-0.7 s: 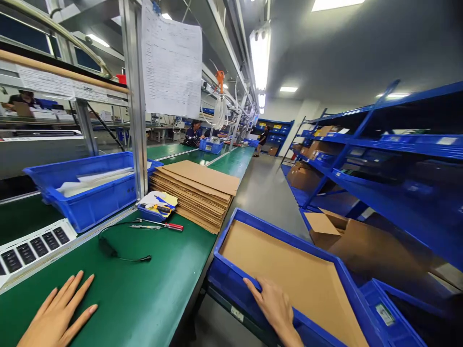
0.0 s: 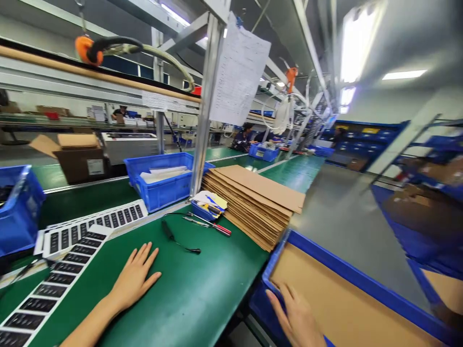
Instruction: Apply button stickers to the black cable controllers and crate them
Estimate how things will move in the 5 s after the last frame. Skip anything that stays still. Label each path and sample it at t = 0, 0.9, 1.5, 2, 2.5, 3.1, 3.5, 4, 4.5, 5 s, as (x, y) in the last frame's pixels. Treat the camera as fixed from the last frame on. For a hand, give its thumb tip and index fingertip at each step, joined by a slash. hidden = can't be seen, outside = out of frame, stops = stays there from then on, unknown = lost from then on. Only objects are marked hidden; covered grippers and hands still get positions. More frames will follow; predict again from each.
white sheet of black button stickers: (54, 284) (61, 298) (99, 291) (93, 290) (93, 292) (83, 300) (64, 314) (74, 304) (93, 273) (101, 264)
black button sticker: hidden (128, 261) (128, 261) (128, 261) (134, 251) (130, 260) (123, 258) (122, 271) (79, 275) (113, 287)
left hand: (159, 272)/(159, 250) (93, 293)/(85, 275) (106, 305)/(113, 282) (104, 303)/(110, 280) (102, 303)/(111, 280) (100, 301)/(110, 280) (113, 289)/(123, 267) unknown
right hand: (266, 292)/(265, 285) (150, 249)/(147, 246) (144, 239)/(146, 241) (136, 249)/(131, 249) (137, 248)/(136, 250) (136, 270)/(138, 265) (126, 268)/(130, 279) (124, 291)/(133, 294) (134, 250)/(136, 262) (127, 268)/(131, 268)

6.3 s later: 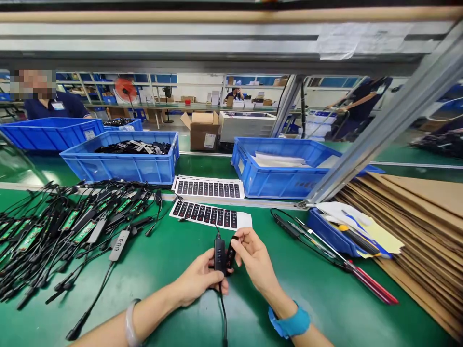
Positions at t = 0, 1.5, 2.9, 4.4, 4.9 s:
black button sticker: (231, 253) (228, 265) (220, 263) (285, 231) (285, 231)
black cable controller: (219, 255) (220, 263) (216, 264) (282, 232) (282, 232)
left hand: (228, 277)/(228, 257) (231, 284)/(230, 255) (223, 259)/(228, 267) (222, 257)/(230, 275) unknown
right hand: (233, 238)/(236, 239) (220, 251)/(223, 247) (218, 251)/(214, 237) unknown

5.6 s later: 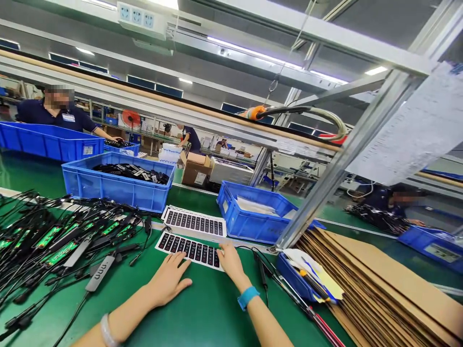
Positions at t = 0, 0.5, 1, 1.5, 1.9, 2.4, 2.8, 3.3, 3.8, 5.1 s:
black button sticker: (221, 254) (243, 250) (235, 261) (218, 281) (208, 291) (208, 291) (208, 292) (208, 293) (206, 294) (247, 263)
black cable controller: (127, 250) (127, 250) (138, 237) (203, 287) (206, 290) (206, 291) (206, 291) (206, 292) (205, 294) (247, 262)
left hand: (191, 280)/(193, 262) (183, 272)/(185, 256) (139, 243)/(135, 243) (212, 305)/(208, 280) (214, 316)/(210, 284) (214, 316)/(210, 284) (213, 314)/(211, 285) (212, 315)/(210, 285) (211, 315)/(210, 286) (198, 283)/(198, 269)
right hand: (219, 248)/(217, 248) (252, 249)/(250, 250) (245, 258)/(243, 257) (220, 268)/(221, 268) (208, 277)/(209, 276) (209, 277)/(209, 276) (208, 278)/(209, 275) (208, 279)/(208, 276) (207, 281)/(214, 267) (244, 264)/(243, 252)

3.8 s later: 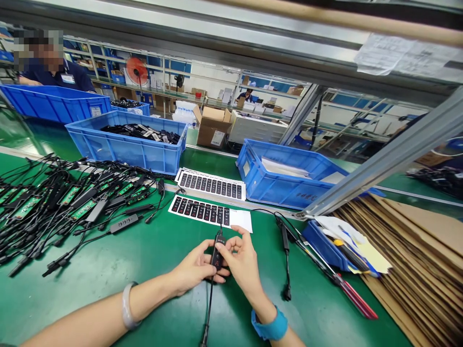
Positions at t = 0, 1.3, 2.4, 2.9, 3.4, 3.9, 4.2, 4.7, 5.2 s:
black button sticker: (218, 254) (266, 227) hidden hidden hidden hidden hidden hidden hidden
black cable controller: (217, 254) (265, 226) (283, 240) stops
black button sticker: (226, 216) (226, 216) (244, 225) (235, 235) (223, 253) (219, 253) stops
black cable controller: hidden hidden (131, 196) (195, 222) (214, 250) stops
left hand: (223, 275)/(223, 248) (210, 244)/(210, 230) (131, 205)/(138, 207) (198, 229)/(197, 226) (228, 273)/(222, 244) (226, 279)/(224, 245) stops
right hand: (219, 243)/(227, 230) (262, 229)/(262, 216) (257, 224)/(256, 223) (246, 229)/(244, 228) (224, 240)/(224, 238) (218, 242)/(220, 239) stops

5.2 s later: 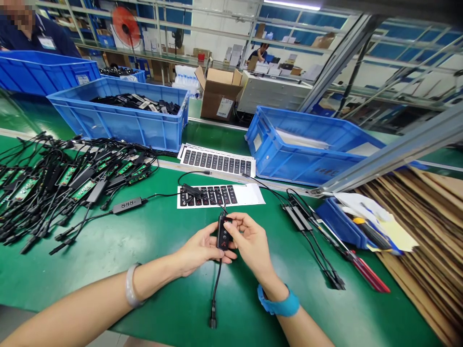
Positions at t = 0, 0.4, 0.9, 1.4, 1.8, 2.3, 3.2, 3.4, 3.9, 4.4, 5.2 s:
white sheet of black button stickers: (220, 196) (220, 196) (220, 196) (220, 196) (220, 196) (220, 196) (215, 197) (213, 196) (205, 200) (215, 200) (215, 200)
black button sticker: (225, 233) (225, 233) (225, 234) (223, 235) (223, 233) (222, 229) (265, 210) (272, 215) (293, 229) stops
black cable controller: (223, 233) (223, 233) (223, 234) (222, 235) (222, 233) (223, 230) (267, 211) (295, 207) (297, 232) stops
black button sticker: (231, 195) (231, 195) (231, 195) (231, 195) (231, 195) (231, 195) (231, 195) (231, 195) (224, 202) (265, 203) (266, 215)
black cable controller: (192, 191) (192, 191) (192, 191) (192, 191) (192, 191) (192, 191) (192, 191) (192, 191) (192, 191) (188, 178) (219, 236)
left hand: (231, 258)/(232, 224) (232, 251)/(231, 223) (232, 253)/(232, 225) (231, 254)/(232, 226) (231, 254)/(232, 228) (233, 236)/(229, 244) (204, 217)/(201, 194) (199, 213)/(195, 193) (201, 215)/(197, 197) (191, 184)/(201, 178) (215, 232)/(205, 221)
right hand: (225, 222)/(226, 219) (225, 222)/(226, 219) (224, 222)/(225, 219) (224, 222)/(225, 219) (223, 223)/(230, 219) (225, 213)/(226, 232) (267, 209)/(260, 200) (288, 205)/(286, 194) (226, 192)/(226, 194) (280, 200)/(275, 202) (273, 210)/(270, 210)

